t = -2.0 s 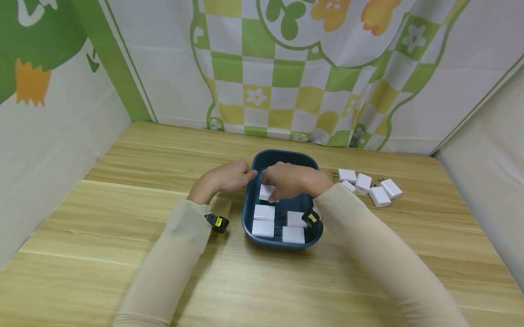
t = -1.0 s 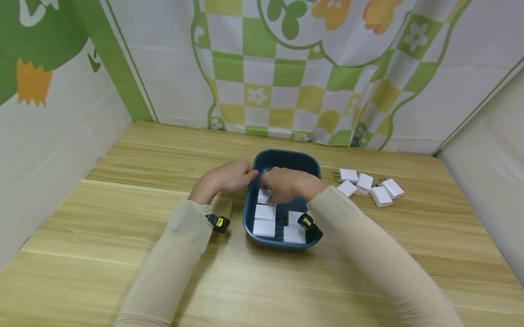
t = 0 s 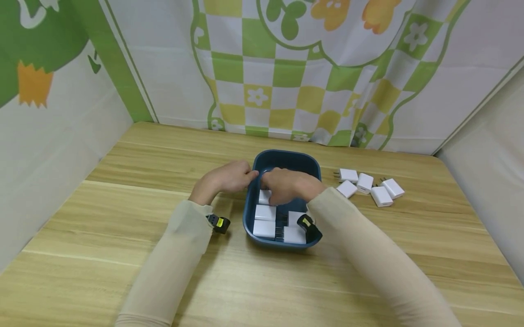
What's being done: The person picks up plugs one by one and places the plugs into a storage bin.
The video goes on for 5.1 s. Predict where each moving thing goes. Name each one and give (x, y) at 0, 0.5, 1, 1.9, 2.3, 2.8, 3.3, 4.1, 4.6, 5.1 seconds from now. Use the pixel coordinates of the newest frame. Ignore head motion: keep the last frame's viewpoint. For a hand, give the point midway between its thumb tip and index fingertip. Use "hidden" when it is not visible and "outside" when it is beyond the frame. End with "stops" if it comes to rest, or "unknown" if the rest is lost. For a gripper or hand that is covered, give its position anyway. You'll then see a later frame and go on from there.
right hand: (260, 196) (259, 198) (259, 191) (273, 185) (288, 187) (307, 185) (328, 177) (334, 189) (334, 191) (333, 193)

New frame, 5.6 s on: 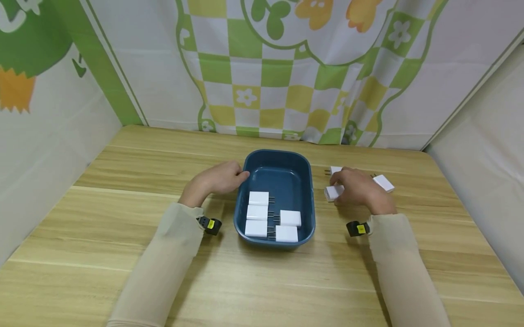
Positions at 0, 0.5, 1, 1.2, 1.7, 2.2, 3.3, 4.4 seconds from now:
white plug: (334, 192) (334, 192) (334, 185) (334, 181) (337, 167) (335, 162) (314, 169) (277, 163)
right hand: (324, 193) (324, 194) (322, 187) (323, 182) (325, 168) (323, 164) (302, 170) (266, 164)

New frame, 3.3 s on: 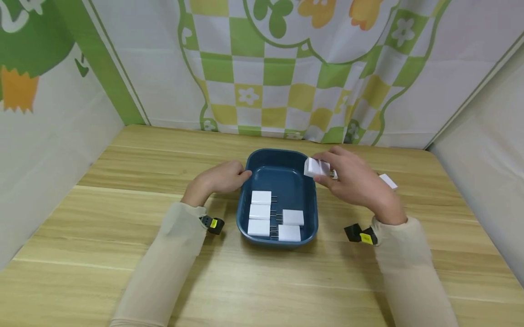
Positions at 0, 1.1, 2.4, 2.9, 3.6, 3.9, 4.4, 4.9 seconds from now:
white plug: (317, 168) (279, 162) (265, 180) (262, 182) stops
right hand: (305, 169) (268, 163) (255, 179) stops

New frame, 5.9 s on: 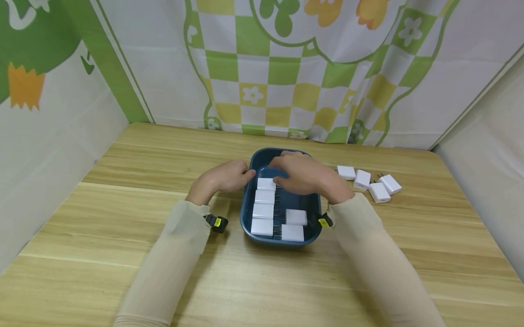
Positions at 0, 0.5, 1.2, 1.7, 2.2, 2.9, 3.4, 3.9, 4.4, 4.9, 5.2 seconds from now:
white plug: (346, 173) (346, 173) (346, 173) (346, 173) (346, 173) (343, 173) (342, 174) (341, 176) (342, 174) (345, 164) (345, 160)
right hand: (264, 174) (281, 171) (305, 165) (325, 159) (331, 167) (331, 172) (331, 174) (329, 177) (328, 174) (330, 164) (330, 159)

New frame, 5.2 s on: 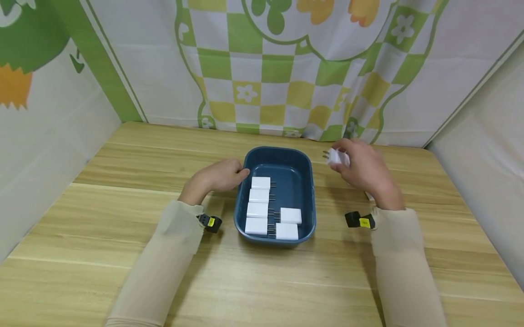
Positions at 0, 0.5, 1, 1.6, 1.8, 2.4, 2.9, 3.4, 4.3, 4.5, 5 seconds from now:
white plug: (337, 158) (331, 157) (317, 162) (301, 172) (296, 176) (288, 187) (289, 193) (289, 194) stops
right hand: (324, 157) (317, 155) (305, 161) (288, 173) (283, 176) (276, 188) (276, 193) (277, 195) stops

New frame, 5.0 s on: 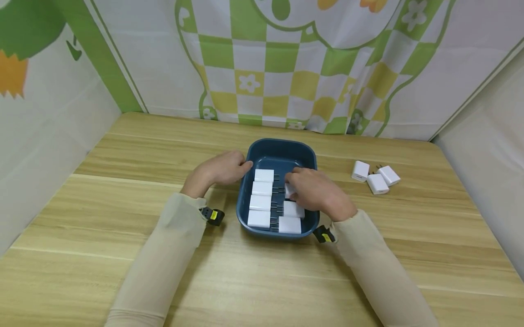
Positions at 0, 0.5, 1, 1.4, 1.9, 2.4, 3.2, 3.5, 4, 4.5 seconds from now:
right hand: (280, 191) (282, 191) (281, 191) (280, 190) (280, 189) (280, 183) (300, 166) (311, 160) (330, 154) (346, 160)

